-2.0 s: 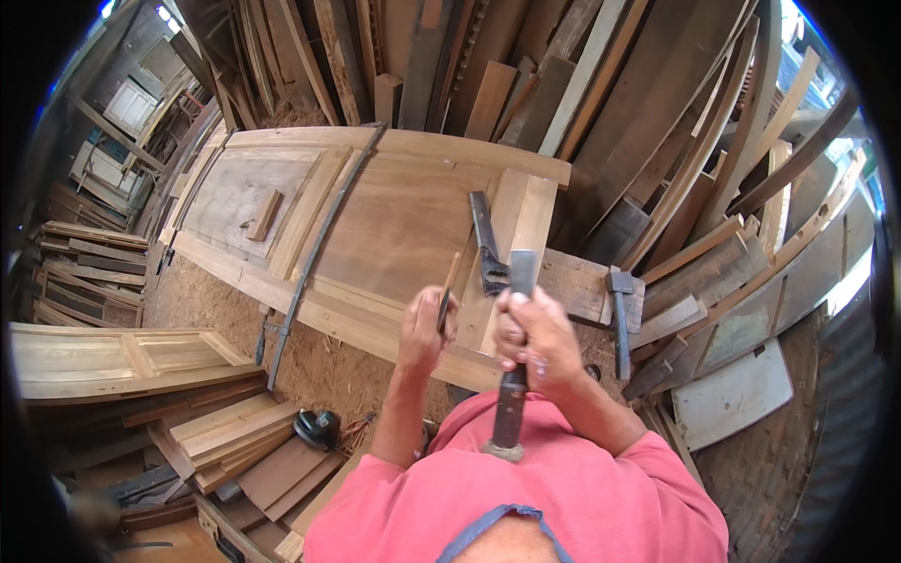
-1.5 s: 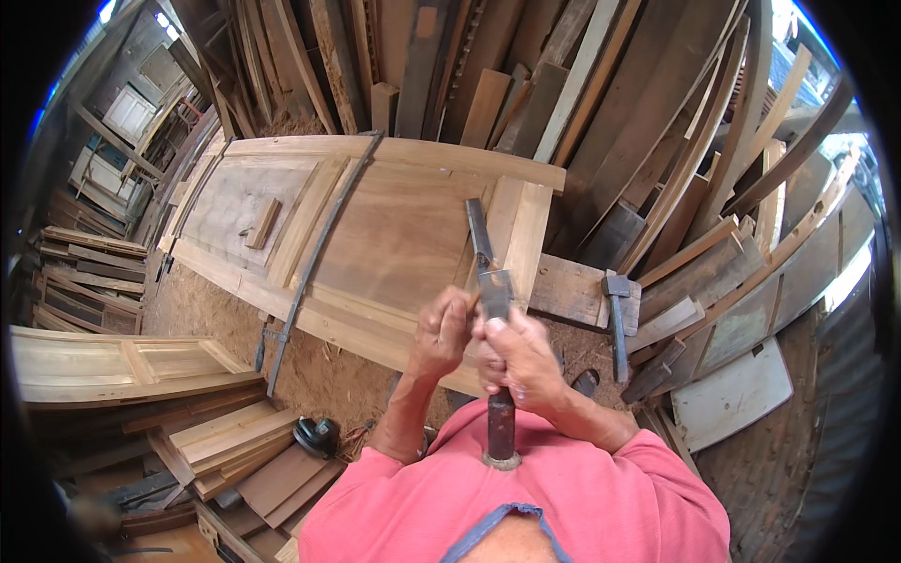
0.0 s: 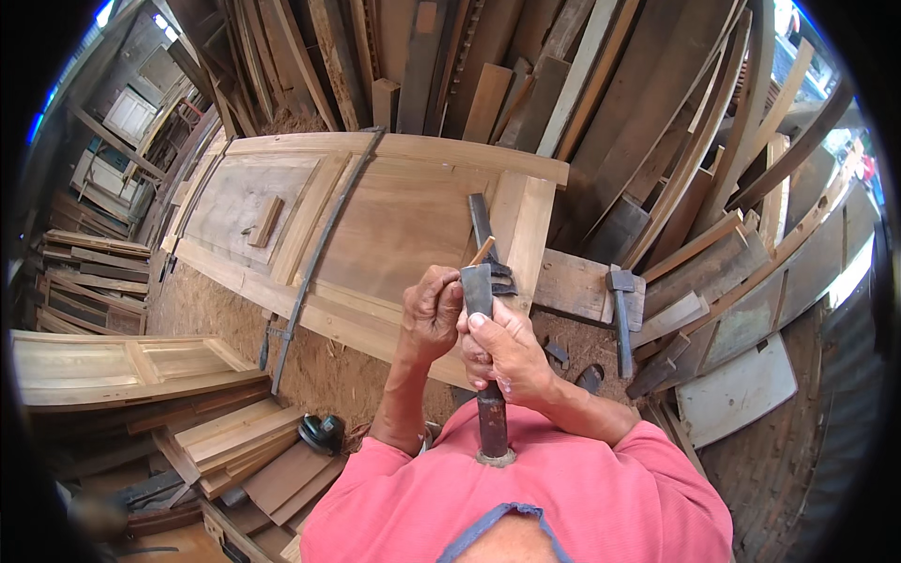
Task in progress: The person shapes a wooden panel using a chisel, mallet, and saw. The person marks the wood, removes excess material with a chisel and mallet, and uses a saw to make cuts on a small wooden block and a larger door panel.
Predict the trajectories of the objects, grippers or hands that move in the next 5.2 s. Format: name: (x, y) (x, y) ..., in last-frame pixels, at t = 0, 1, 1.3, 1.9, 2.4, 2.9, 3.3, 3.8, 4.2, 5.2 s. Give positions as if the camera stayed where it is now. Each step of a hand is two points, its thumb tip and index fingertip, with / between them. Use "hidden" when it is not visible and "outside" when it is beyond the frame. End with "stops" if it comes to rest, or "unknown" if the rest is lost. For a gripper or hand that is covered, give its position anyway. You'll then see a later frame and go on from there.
wide chisel with dark handle: (486, 367) (510, 327) (480, 366) (519, 307) (484, 352) (486, 365) (522, 353) (479, 367) (493, 360) (470, 367)
thin wooden peg: (476, 260) (479, 261) (477, 246) (483, 290) (478, 240) (477, 250) (461, 323) (468, 249) (469, 283) (467, 243)
left hand: (458, 283)/(462, 277) (466, 263)/(479, 275) (455, 255)/(464, 265) (468, 295)/(476, 299) (459, 251)/(469, 262) (458, 271)/(472, 272) (451, 319)/(463, 334) (446, 262)/(458, 278) (453, 295)/(466, 309) (445, 260)/(460, 258)
right hand: (472, 316)/(465, 326) (516, 266)/(502, 266) (466, 309)/(457, 314) (501, 266)/(502, 272) (477, 286)/(464, 290) (476, 308)/(464, 314) (530, 295)/(516, 302) (464, 310)/(454, 320) (484, 303)/(476, 312) (457, 304)/(446, 313)

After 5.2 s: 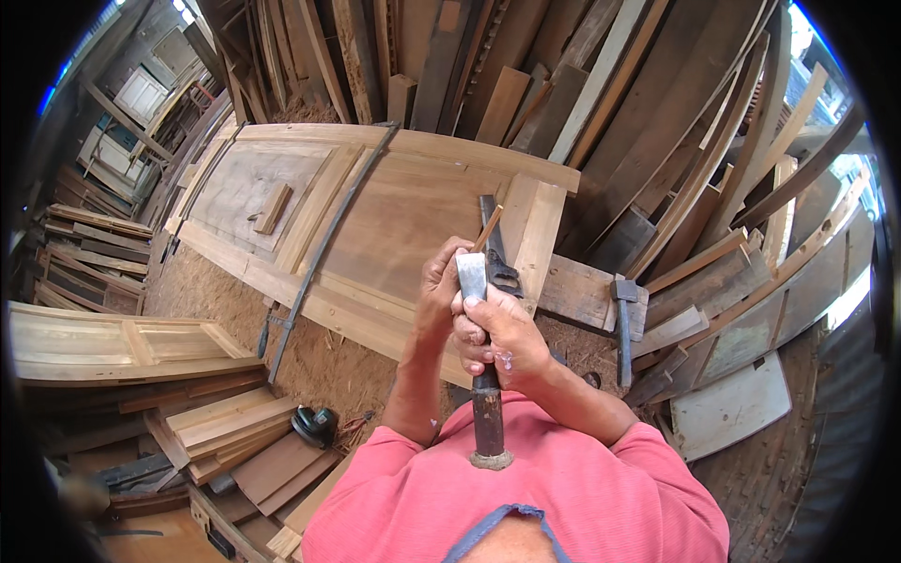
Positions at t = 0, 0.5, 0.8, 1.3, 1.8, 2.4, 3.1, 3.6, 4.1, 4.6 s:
wide chisel with dark handle: (481, 362) (532, 360) (485, 365) (497, 367) (538, 309) (499, 361) (494, 348) (525, 352) (529, 311) (486, 372)
thin wooden peg: (483, 238) (458, 294) (481, 248) (492, 257) (497, 293) (491, 261) (466, 250) (470, 315) (493, 287) (479, 257)
left hand: (460, 253)/(475, 253) (442, 306)/(455, 322) (455, 257)/(470, 277) (469, 284)/(481, 304) (486, 307)/(490, 307) (478, 277)/(484, 281) (454, 256)/(464, 257) (461, 322)/(466, 324) (475, 303)/(482, 305) (459, 279)/(466, 282)
right hand: (472, 298)/(460, 306) (536, 301)/(523, 308) (471, 305)/(461, 315) (496, 313)/(486, 323) (524, 271)/(521, 275) (496, 296)/(482, 302) (492, 294)/(475, 296) (519, 306)/(509, 310) (516, 274)/(511, 278) (477, 319)/(466, 327)

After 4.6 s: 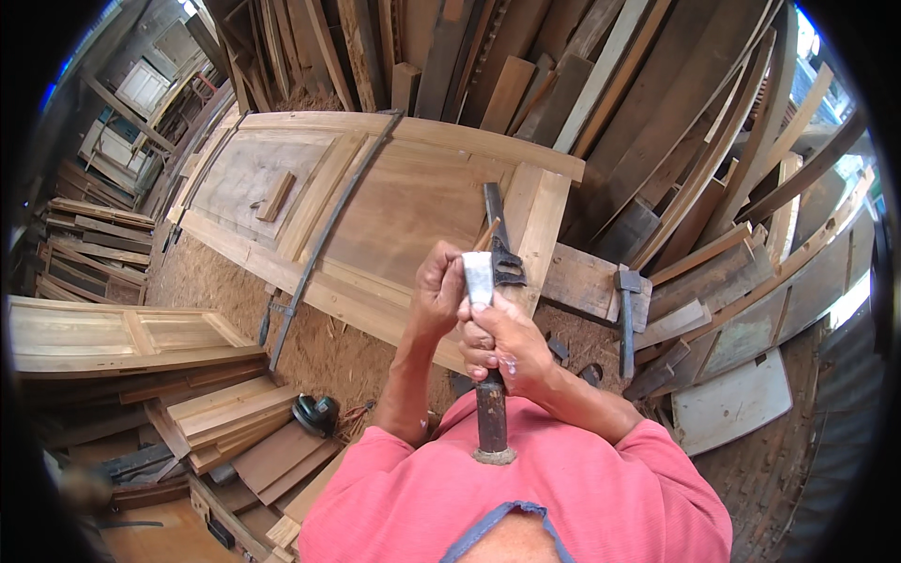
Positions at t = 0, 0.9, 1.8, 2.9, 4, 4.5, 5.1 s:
wide chisel with dark handle: (487, 359) (523, 344) (494, 347) (506, 338) (477, 341) (518, 334) (489, 349)
thin wooden peg: (481, 243) (487, 291) (470, 277) (468, 259) (458, 230) (472, 304) (488, 255)
left hand: (461, 265)/(468, 269) (465, 293)/(470, 293) (458, 292)/(459, 286) (445, 272)/(454, 285) (433, 241)/(450, 252) (450, 295)/(462, 311) (461, 274)/(477, 282)
right hand: (478, 305)/(468, 313) (508, 303)/(498, 311) (494, 296)/(485, 307) (497, 285)/(489, 296) (464, 285)/(455, 297) (519, 293)/(507, 304) (480, 298)/(471, 310)

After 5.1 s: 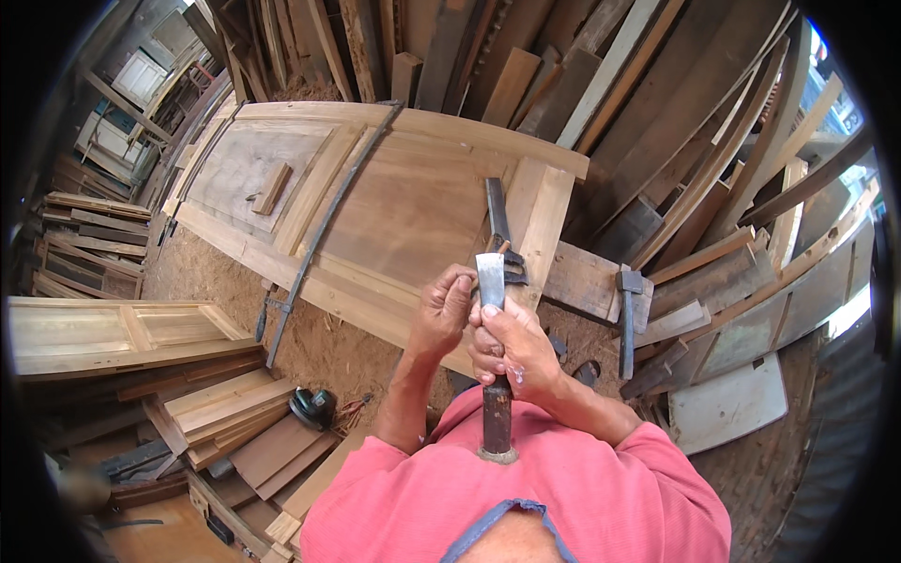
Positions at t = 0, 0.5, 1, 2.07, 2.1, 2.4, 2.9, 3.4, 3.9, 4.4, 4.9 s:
wide chisel with dark handle: (494, 359) (489, 344) (538, 339) (502, 356) (509, 353) (528, 300) (499, 330) (481, 365) (541, 359) (481, 363) (534, 300)
thin wooden peg: (494, 259) (467, 241) (462, 293) (475, 295) (473, 297) (480, 290) (476, 260) (484, 250) (463, 313) (481, 250) (450, 262)
left hand: (466, 278)/(482, 286) (448, 257)/(464, 262) (447, 300)/(463, 305) (460, 303)/(466, 296) (459, 310)/(464, 301) (478, 304)/(476, 292) (462, 270)/(474, 275) (463, 271)/(476, 275) (448, 319)/(459, 331) (460, 262)/(470, 281) (445, 266)/(450, 274)
right hand: (486, 306)/(476, 318) (479, 286)/(472, 299) (545, 291)/(530, 301) (497, 299)/(488, 313) (505, 298)/(495, 311) (503, 268)/(507, 277) (507, 266)/(491, 272) (470, 312)/(460, 321) (554, 303)/(539, 313) (466, 313)/(457, 324) (531, 262)/(526, 262)

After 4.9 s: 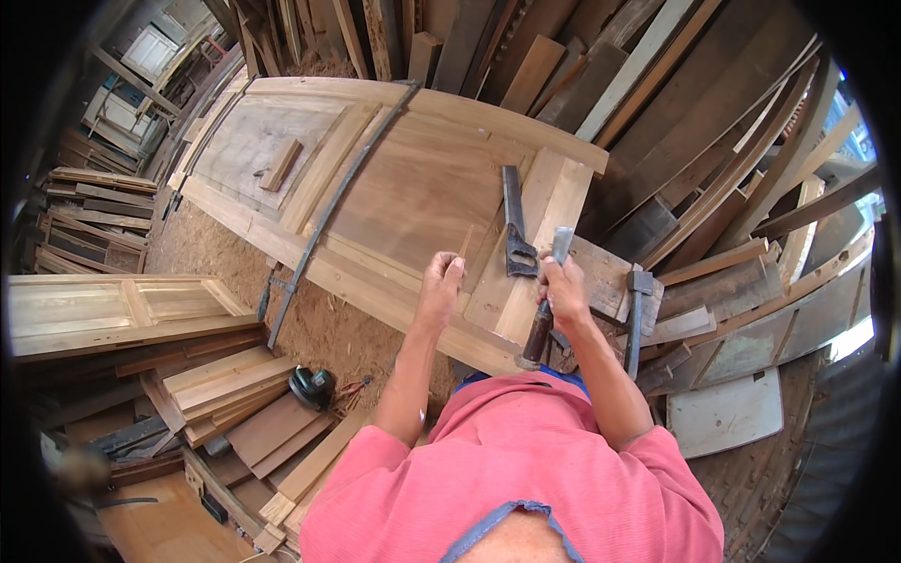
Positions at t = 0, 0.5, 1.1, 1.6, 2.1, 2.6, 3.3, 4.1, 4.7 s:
wide chisel with dark handle: (548, 298) (501, 306) (479, 317) (431, 353) (450, 358) (470, 352) (478, 271) stops
thin wooden peg: (463, 252) (440, 276) (459, 266) hidden hidden hidden (460, 265) stops
small hand saw: (515, 221) (515, 221) (515, 221) (515, 221) (515, 221) (515, 221) (515, 219) (447, 225) (290, 387)
left hand: (458, 257)/(462, 264) (430, 281)/(424, 280) (458, 274)/(449, 272) (424, 286)/(437, 294) (436, 314)/(435, 312) (449, 325)/(446, 324) (453, 283)/(443, 274) (419, 323)/(417, 308) (314, 400)/(320, 394)
right hand: (547, 258)/(542, 258) (491, 281)/(497, 269) (480, 284)/(477, 285) (430, 305)/(423, 308) (442, 310)/(437, 314) (466, 309)/(461, 313) (505, 262)/(516, 254) (454, 265)/(458, 270) (333, 336)/(338, 332)

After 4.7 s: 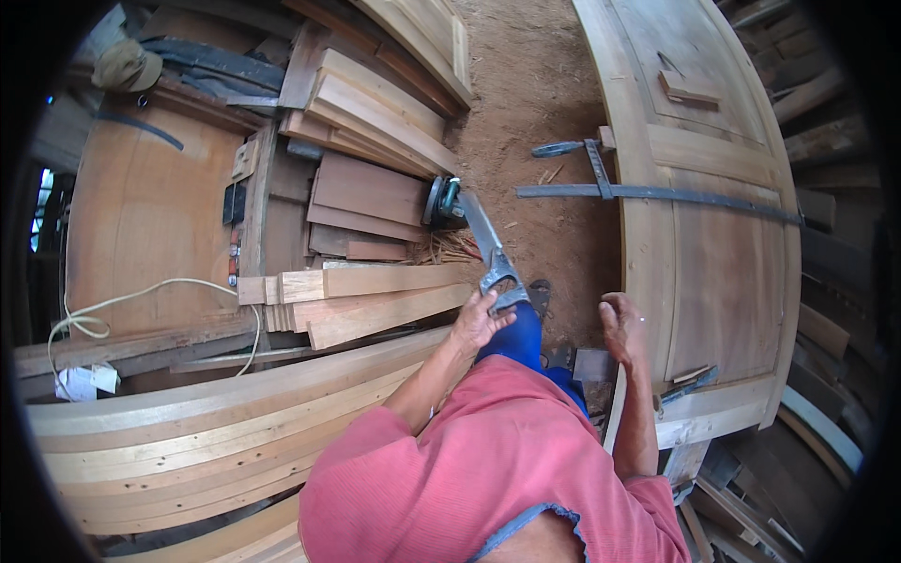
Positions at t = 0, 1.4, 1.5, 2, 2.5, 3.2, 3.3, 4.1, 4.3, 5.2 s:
left hand: (495, 291)/(502, 287) (480, 189)/(472, 184) (518, 164)/(508, 156) (629, 162)/(645, 148) (625, 155)/(644, 143) (613, 156)/(633, 148) (613, 155)/(630, 147) (606, 150)/(624, 143) (606, 147)/(622, 135) (677, 329)/(697, 323)
right hand: (605, 306)/(606, 301) (638, 283)/(660, 275) (636, 281)/(661, 273) (622, 295)/(655, 283) (620, 286)/(649, 278) (639, 276)/(657, 287) (642, 275)/(658, 287) (643, 276)/(655, 284) (641, 259)/(656, 269) (676, 436)/(678, 453)

